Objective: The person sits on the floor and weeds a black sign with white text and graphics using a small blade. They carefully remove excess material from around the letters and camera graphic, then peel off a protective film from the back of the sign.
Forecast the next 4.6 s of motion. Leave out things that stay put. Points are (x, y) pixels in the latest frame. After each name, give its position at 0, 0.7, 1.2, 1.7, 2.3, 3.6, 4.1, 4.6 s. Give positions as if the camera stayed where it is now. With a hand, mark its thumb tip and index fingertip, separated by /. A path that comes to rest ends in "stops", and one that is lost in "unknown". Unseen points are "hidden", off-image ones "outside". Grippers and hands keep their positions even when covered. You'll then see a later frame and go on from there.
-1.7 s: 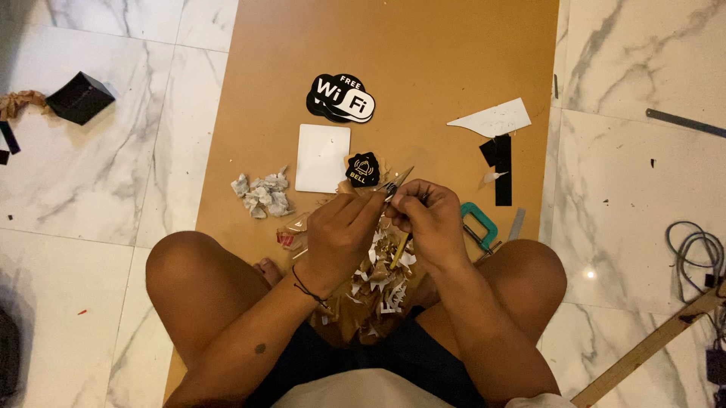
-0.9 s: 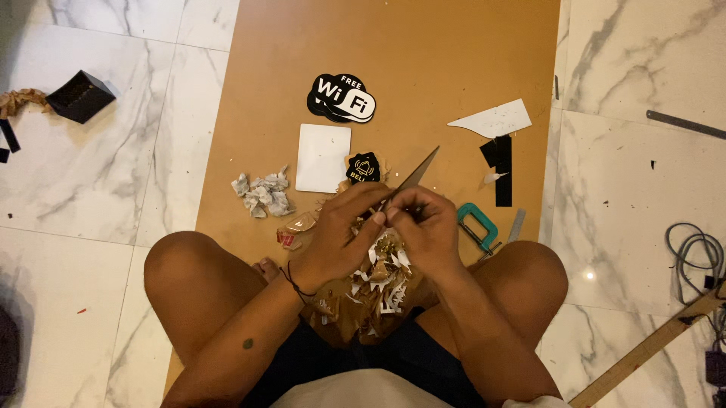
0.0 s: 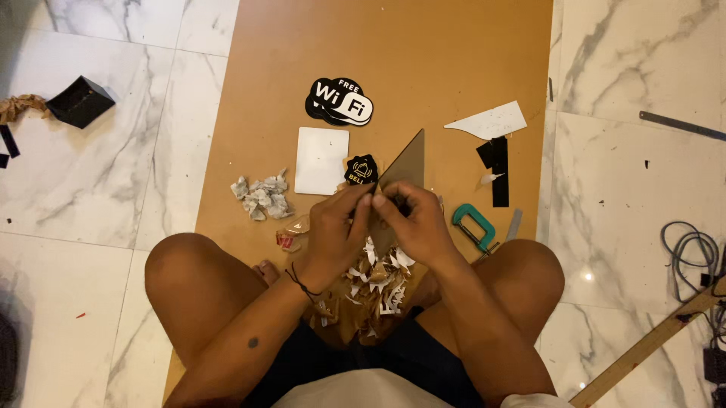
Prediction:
black CCTV sign: (397, 193) (398, 206) (380, 206) (368, 200) (390, 202) (388, 166) (372, 148) (360, 132)
brown protective film: (398, 193) (402, 204) (384, 206) (375, 200) (393, 205) (403, 166) (403, 150) (402, 139)
left hand: (364, 196)/(376, 184) (363, 183)/(368, 188) (329, 152)/(336, 163) (306, 137)/(314, 152) (370, 207)/(371, 207) (336, 176)/(346, 186) (309, 168)/(320, 180) (296, 161)/(308, 168)
right hand: (375, 197)/(378, 209) (381, 202)/(378, 218) (378, 203)/(385, 218) (377, 209)/(384, 228) (412, 181)/(413, 192) (413, 185)/(411, 205) (423, 180)/(421, 201) (437, 176)/(432, 193)

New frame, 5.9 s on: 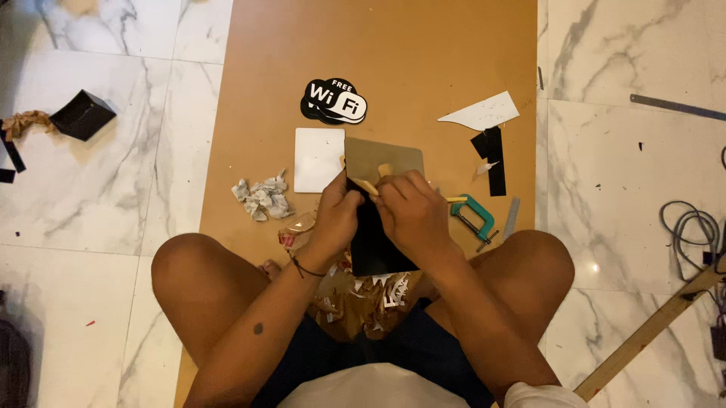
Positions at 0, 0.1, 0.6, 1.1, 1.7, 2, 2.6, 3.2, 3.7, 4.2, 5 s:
black CCTV sign: (381, 209) (381, 208) (390, 199) (391, 195) (398, 194) (402, 196) (416, 199) (416, 232) (412, 249) (283, 193) (275, 199)
brown protective film: (385, 170) (385, 169) (390, 160) (408, 154) (431, 141) (439, 143) (454, 148) (481, 170) (506, 186) (480, 225) (358, 307)
slim yellow-handled craft blade: (449, 199) (450, 201) (415, 181) hidden hidden hidden (483, 207) (517, 213) (522, 228) (491, 243) hidden
left hand: (358, 195)/(370, 175) (362, 186)/(375, 168) (361, 182)/(370, 175) (360, 182)/(365, 173) (360, 182)/(364, 176) (360, 184)/(364, 179) (365, 196)/(368, 190) (360, 224)/(363, 218) (351, 249)/(355, 245) (248, 208)/(247, 209) (248, 189)/(248, 185)
right hand: (376, 194)/(382, 197) (379, 193)/(382, 197) (398, 167)/(403, 176) (429, 144)/(425, 158) (467, 133)/(467, 150) (479, 134)/(479, 149) (504, 142)/(503, 157) (543, 156)/(542, 174) (575, 167)/(571, 184) (500, 206)/(499, 211) (369, 317)/(362, 296)

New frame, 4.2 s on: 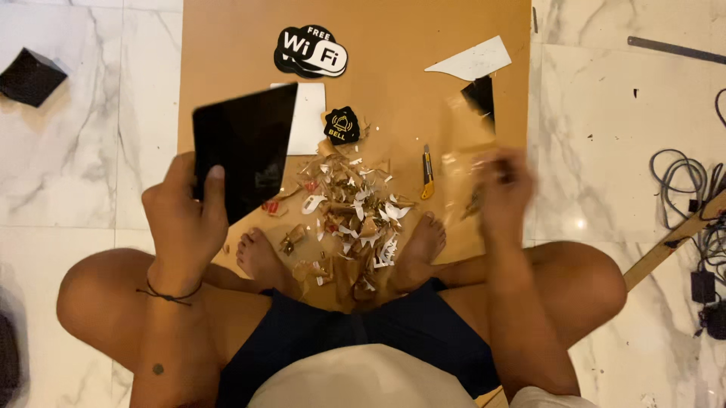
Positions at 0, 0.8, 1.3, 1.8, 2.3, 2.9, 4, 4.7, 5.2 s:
black CCTV sign: (243, 147) (239, 158) (346, 184) (410, 79) (376, 46) (377, 37) stops
brown protective film: (468, 181) (346, 270) stops
slim yellow-handled craft blade: (479, 197) hidden hidden (411, 150) (383, 124) (408, 185) hidden hidden hidden
black sign covered in white vinyl: (303, 118) (303, 118) (303, 118) (303, 118) (303, 118) (291, 113) (261, 107) (216, 123) (277, 138)
left hand: (210, 169)/(208, 170) (213, 149)/(212, 146) (331, 151)/(337, 154) (282, 163)/(285, 163) (268, 158)/(269, 158) (282, 137)/(262, 137) (255, 131)/(247, 128) (214, 156)/(207, 151) (344, 172)/(332, 120)
right hand: (488, 157)/(487, 162) (354, 279)/(346, 258) (377, 205)/(383, 212) (428, 117)/(433, 119) (389, 86)/(387, 88) (387, 155)/(392, 154) (329, 178)/(329, 164) (322, 172)/(321, 156) (312, 134)/(307, 144)

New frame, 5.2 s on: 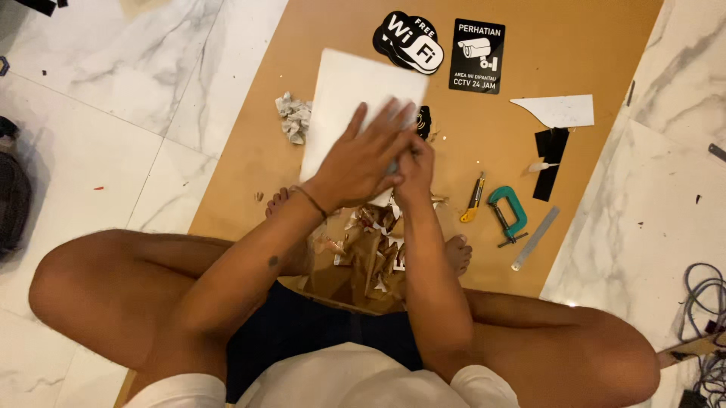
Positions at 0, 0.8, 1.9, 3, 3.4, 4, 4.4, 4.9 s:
slim yellow-handled craft blade: hidden hidden (506, 221) (508, 151) (484, 152) (474, 169) stops
black sign covered in white vinyl: (361, 122) (399, 132) (424, 67) (426, 132) (390, 174) (378, 175) (380, 176) (383, 178)
left hand: (411, 177)/(419, 123) (323, 63)/(314, 40) (404, 102)/(396, 85) (419, 114)/(418, 62) (435, 146)/(424, 141) (437, 144)/(412, 145) stops
right hand: (393, 130)/(382, 137) (449, 131)/(455, 161) (497, 192)/(483, 169) (490, 133)/(487, 127) (463, 139)/(455, 132) (462, 156)/(449, 154) stops

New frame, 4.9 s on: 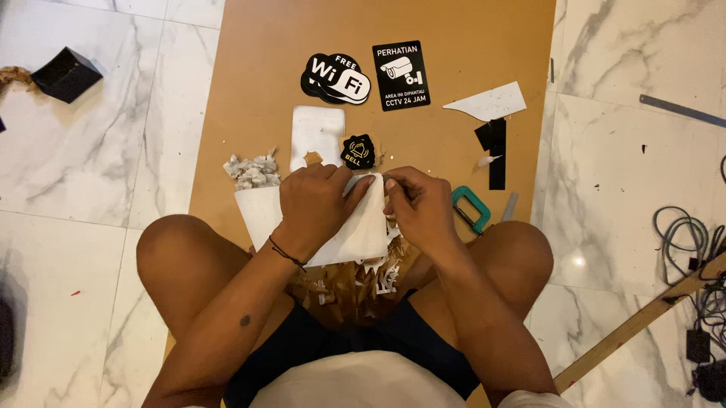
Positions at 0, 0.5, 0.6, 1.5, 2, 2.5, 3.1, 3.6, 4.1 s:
slim yellow-handled craft blade: (408, 193) (411, 197) (411, 196) (446, 204) (426, 196) (404, 187) hidden hidden (440, 189)
black sign covered in white vinyl: (318, 222) (316, 223) (315, 222) (323, 224) (322, 220) (323, 212) (335, 211) (331, 193) (331, 189)
left hand: (365, 177)/(344, 184) (367, 182)/(343, 186) (365, 181)/(344, 186) (358, 174)/(349, 183) (366, 181)/(352, 174) (359, 172)/(347, 169) (354, 189)/(360, 166) (348, 179)/(350, 170) (348, 177)/(353, 168)
right hand: (394, 183)/(381, 183) (392, 183)/(380, 182) (393, 183)/(379, 181) (382, 171)/(379, 174) (387, 173)/(386, 177) (383, 169)/(384, 171) (384, 165)/(379, 168) (379, 171)/(373, 173) (381, 174)/(376, 177)

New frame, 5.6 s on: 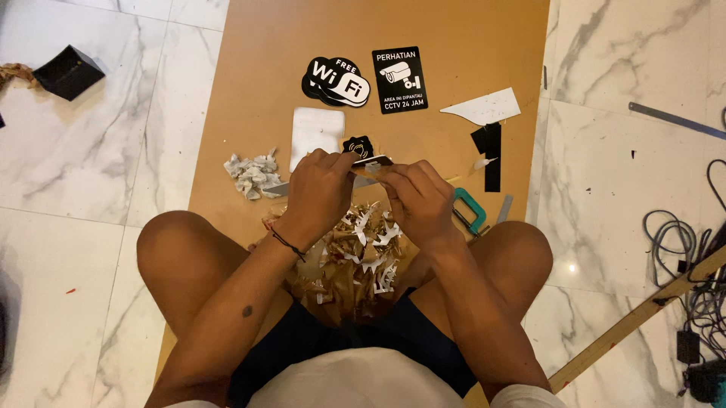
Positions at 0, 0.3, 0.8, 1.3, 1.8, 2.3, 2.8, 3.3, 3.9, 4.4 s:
slim yellow-handled craft blade: (445, 181) (445, 182) (448, 184) (471, 203) (416, 201) (385, 185) (383, 192) (380, 199) (403, 214) (436, 213)
black sign covered in white vinyl: (336, 181) (336, 181) (337, 179) (320, 166) (351, 167) (375, 176) (369, 176) (379, 183) (355, 153) (342, 138)
left hand: (348, 172)/(357, 160) (347, 174)/(357, 161) (348, 172)/(358, 159) (304, 145)/(300, 133) (335, 153)/(328, 140) (366, 176)/(366, 173) (358, 183)/(367, 156) (332, 166)/(347, 175) (295, 140)/(308, 146) (272, 125)/(283, 125)
right hand: (383, 176)/(382, 179) (385, 175)/(382, 179) (384, 177)/(382, 182) (450, 171)/(443, 175) (388, 197)/(391, 190) (353, 177)/(371, 180) (360, 188)/(365, 192) (366, 181)/(371, 192) (386, 201)/(389, 213) (422, 205)/(417, 218)

